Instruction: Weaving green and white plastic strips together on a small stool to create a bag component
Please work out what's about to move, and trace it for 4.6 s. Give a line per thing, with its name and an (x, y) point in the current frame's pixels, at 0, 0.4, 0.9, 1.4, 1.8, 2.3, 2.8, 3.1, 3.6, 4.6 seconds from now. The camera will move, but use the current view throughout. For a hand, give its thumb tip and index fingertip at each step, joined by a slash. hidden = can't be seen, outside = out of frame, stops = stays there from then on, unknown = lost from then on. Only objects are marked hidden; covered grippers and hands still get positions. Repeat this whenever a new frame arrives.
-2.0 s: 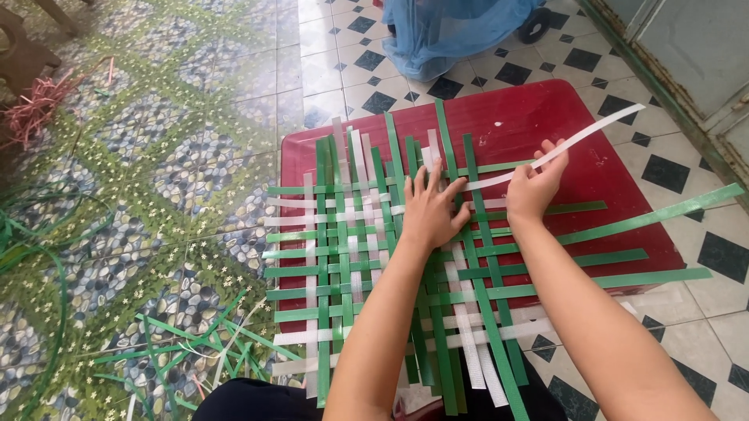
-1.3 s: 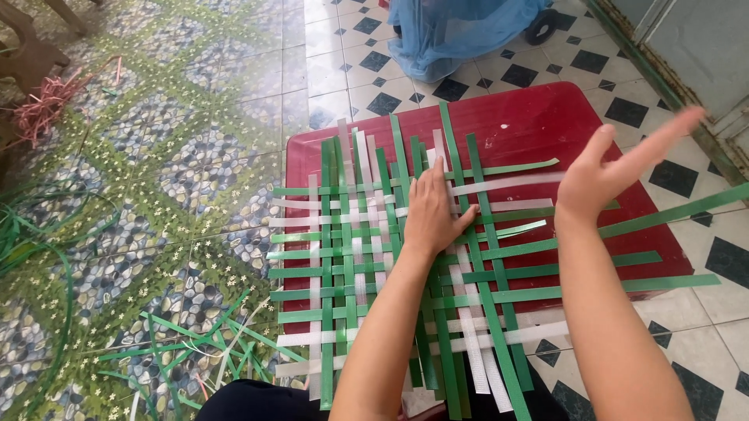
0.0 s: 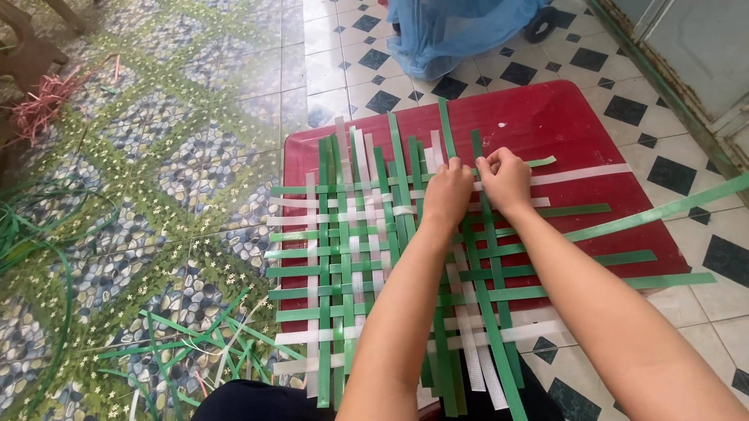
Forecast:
left hand: (460, 180)/(461, 178) (476, 168)/(476, 167) (464, 170)/(463, 176) (462, 179)/(459, 183) (460, 177)/(458, 180) (462, 173)/(461, 178) (465, 165)/(460, 174) (469, 165)/(461, 170) (460, 166)/(460, 171) (461, 171)/(458, 176)
right hand: (477, 161)/(484, 166) (483, 158)/(491, 165) (492, 155)/(496, 159) (551, 146)/(577, 135) (541, 122)/(533, 127) (512, 144)/(538, 152) (478, 170)/(488, 166) (488, 171)/(494, 171) (498, 172)/(503, 173) (486, 176)/(485, 174)

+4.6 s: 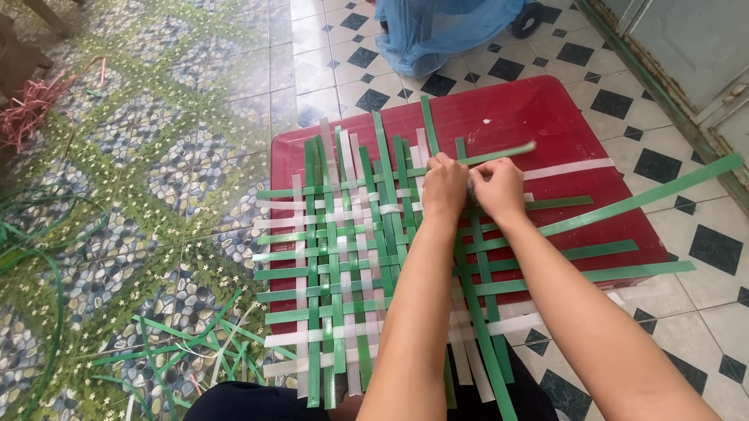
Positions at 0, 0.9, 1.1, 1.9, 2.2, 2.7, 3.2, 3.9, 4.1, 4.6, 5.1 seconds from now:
left hand: (450, 168)/(447, 173) (409, 175)/(413, 147) (410, 180)/(408, 165) (441, 197)/(412, 178) (416, 189)/(413, 186) (437, 197)/(414, 193) (385, 193)/(391, 176) (423, 202)/(412, 195) (412, 198)/(405, 196) (412, 198)/(409, 197) (416, 197)/(416, 198)
right hand: (474, 172)/(474, 171) (466, 178)/(470, 156) (448, 184)/(449, 163) (451, 181)/(448, 166) (449, 186)/(442, 167) (439, 192)/(436, 169) (442, 187)/(438, 161) (445, 193)/(435, 176) (447, 191)/(435, 176) (446, 192)/(433, 176) (444, 190)/(441, 181)

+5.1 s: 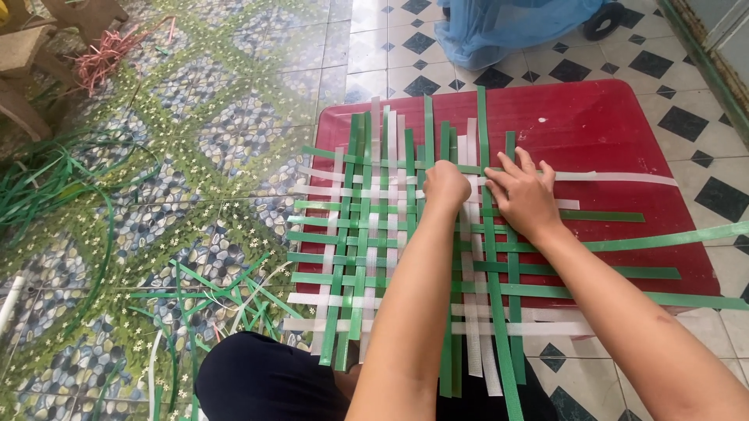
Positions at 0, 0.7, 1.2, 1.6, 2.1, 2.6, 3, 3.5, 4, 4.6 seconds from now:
green and white woven strip mat: (435, 234) (436, 233) (436, 233) (436, 231) (436, 229) (433, 230) (429, 229) (436, 212) stops
left hand: (456, 185)/(455, 186) (462, 186)/(460, 188) (455, 189)/(447, 186) (459, 176)/(442, 185) (460, 182)/(448, 187) (422, 183)/(426, 171) (466, 224)/(450, 189) (468, 201)/(452, 170) stops
right hand: (486, 182)/(484, 173) (486, 186)/(475, 171) (487, 185)/(477, 168) (488, 184)/(478, 168) (488, 184)/(478, 166) (498, 175)/(496, 148) (499, 166)/(499, 146) (493, 158)/(487, 144) (483, 160)/(467, 150) (491, 141)/(472, 140)

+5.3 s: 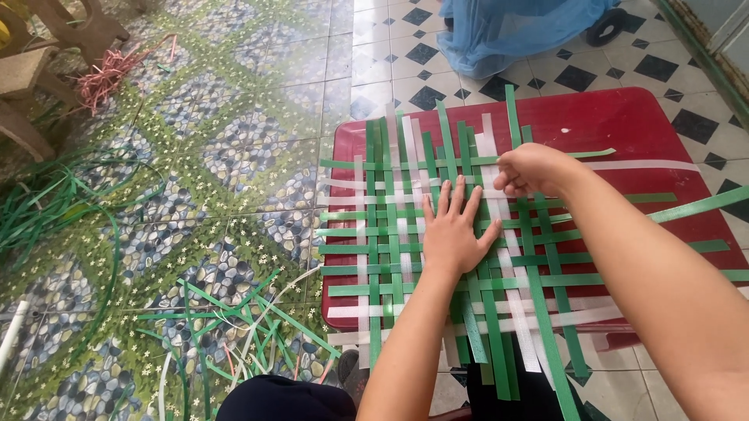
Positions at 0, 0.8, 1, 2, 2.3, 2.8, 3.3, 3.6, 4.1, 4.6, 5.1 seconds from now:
right hand: (499, 160)/(495, 176) (494, 163)/(500, 170) (496, 163)/(500, 169) (494, 181)/(498, 184) (496, 182)/(500, 187) (501, 180)/(502, 181) (500, 187)/(502, 186) (505, 205)/(506, 189) (507, 206)/(508, 191) (506, 202)/(509, 195) (508, 190)/(509, 194)

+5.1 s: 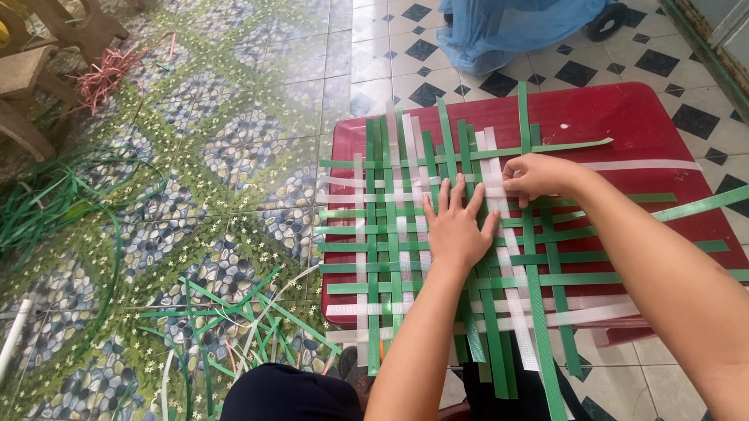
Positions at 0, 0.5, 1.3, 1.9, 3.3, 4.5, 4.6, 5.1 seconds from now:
right hand: (506, 186)/(507, 190) (507, 212)/(508, 192) (506, 199)/(509, 191) (507, 217)/(512, 193) (498, 182)/(503, 190) (498, 159)/(505, 185) (498, 159)/(504, 186) (518, 172)/(512, 166)

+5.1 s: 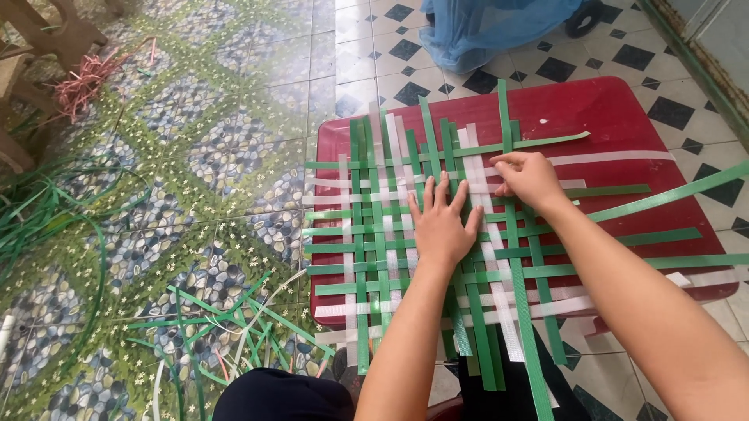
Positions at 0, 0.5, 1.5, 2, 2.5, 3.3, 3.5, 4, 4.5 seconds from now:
green and white woven strip mat: (449, 229) (449, 230) (448, 230) (445, 234) (450, 231) (449, 238) (453, 240) (459, 248) (458, 250)
left hand: (480, 207)/(466, 184) (481, 208)/(466, 184) (480, 208)/(465, 184) (446, 197)/(416, 159) (452, 196)/(420, 160) (448, 198)/(423, 170) (477, 204)/(446, 175) (482, 214)/(447, 183) (483, 220)/(450, 191)
right hand: (499, 167)/(493, 161) (491, 159)/(482, 142) (482, 168)/(469, 158) (469, 180)/(473, 165) (467, 180)/(471, 160) (496, 232)/(524, 201) (504, 252)/(531, 215) (513, 258)/(547, 222) outside

